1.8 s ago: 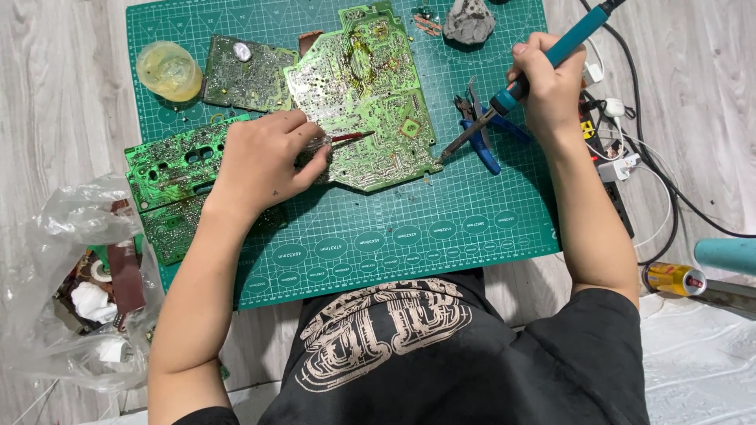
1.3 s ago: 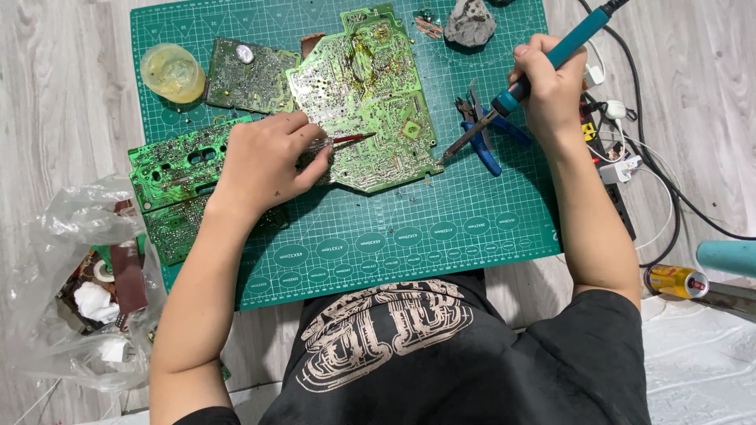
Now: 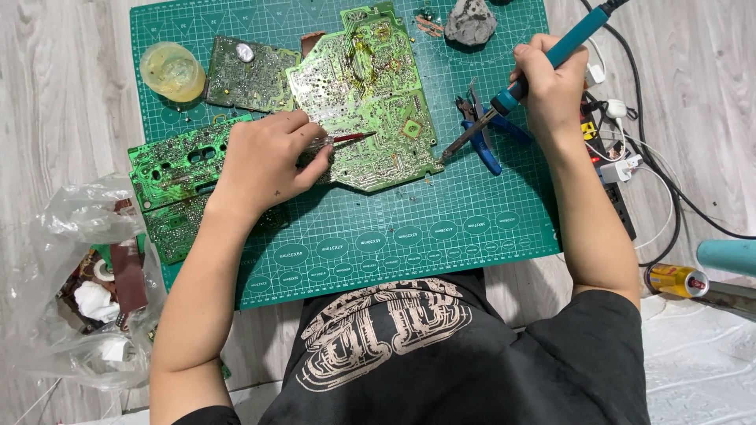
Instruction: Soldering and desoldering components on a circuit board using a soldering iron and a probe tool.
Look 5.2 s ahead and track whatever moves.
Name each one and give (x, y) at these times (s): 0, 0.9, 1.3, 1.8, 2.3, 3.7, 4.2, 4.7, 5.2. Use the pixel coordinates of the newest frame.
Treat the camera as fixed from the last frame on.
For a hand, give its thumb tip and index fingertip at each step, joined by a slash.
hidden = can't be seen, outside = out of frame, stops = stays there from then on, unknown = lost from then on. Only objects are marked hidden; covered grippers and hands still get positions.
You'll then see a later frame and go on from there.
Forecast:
red probe screwdriver with clear handle: (333, 141) (332, 140) (332, 139) (331, 139) (332, 140) (276, 105) (261, 104) (263, 103) (270, 99)
large light-green circuit board: (364, 100) (364, 100) (364, 100) (364, 100) (364, 100) (357, 110) (348, 111) stops
left hand: (323, 143)/(313, 136) (322, 143)/(312, 138) (322, 142)/(312, 137) (322, 143)/(313, 136) (322, 142)/(312, 137) (281, 125)/(279, 99) (268, 124)/(265, 98) (262, 120)/(262, 97) (264, 116)/(267, 95)
right hand: (523, 49)/(524, 77) (522, 47)/(524, 75) (521, 48)/(524, 74) (521, 49)/(524, 75) (520, 49)/(521, 77) (529, 47)/(531, 69) (524, 53)/(525, 77) (515, 63)/(519, 88) (514, 62)/(517, 90)

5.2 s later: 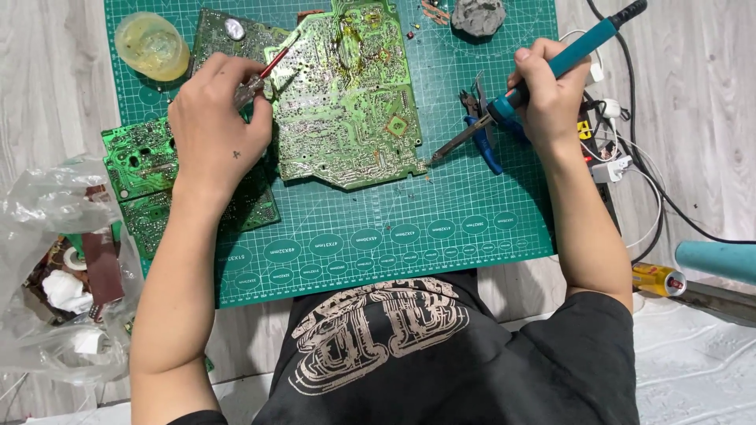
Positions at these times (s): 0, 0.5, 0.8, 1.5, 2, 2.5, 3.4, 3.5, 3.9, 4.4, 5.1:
teal soldering iron: (539, 81) (539, 79) (540, 78) (544, 87) (542, 86) (540, 86) (544, 90) (544, 89) (546, 93) (542, 103) (455, 188)
red probe screwdriver with clear handle: (261, 78) (261, 75) (261, 76) (261, 77) (262, 79) (262, 79) (264, 79) (264, 79) (265, 79) (275, 75) (284, 81)
large light-green circuit board: (348, 97) (348, 94) (349, 93) (347, 93) (349, 94) (349, 95) (349, 95) (349, 95) (350, 94) (359, 92) (364, 121)
left hand: (254, 96)/(258, 73) (252, 98)/(257, 69) (252, 97)/(258, 72) (248, 99)/(255, 74) (249, 100)/(257, 76) (250, 101)/(257, 76) (249, 100)/(259, 74) (250, 100)/(257, 75) (251, 99)/(261, 74) (257, 98)/(270, 70) (279, 96)/(279, 81)
right hand: (523, 53)/(524, 82) (524, 50)/(524, 80) (525, 51)/(524, 80) (522, 63)/(530, 90) (523, 61)/(526, 87) (520, 62)/(524, 87) (522, 67)/(525, 90) (521, 66)/(527, 91) (522, 68)/(527, 96) (524, 82)/(528, 98) (445, 205)/(440, 179)

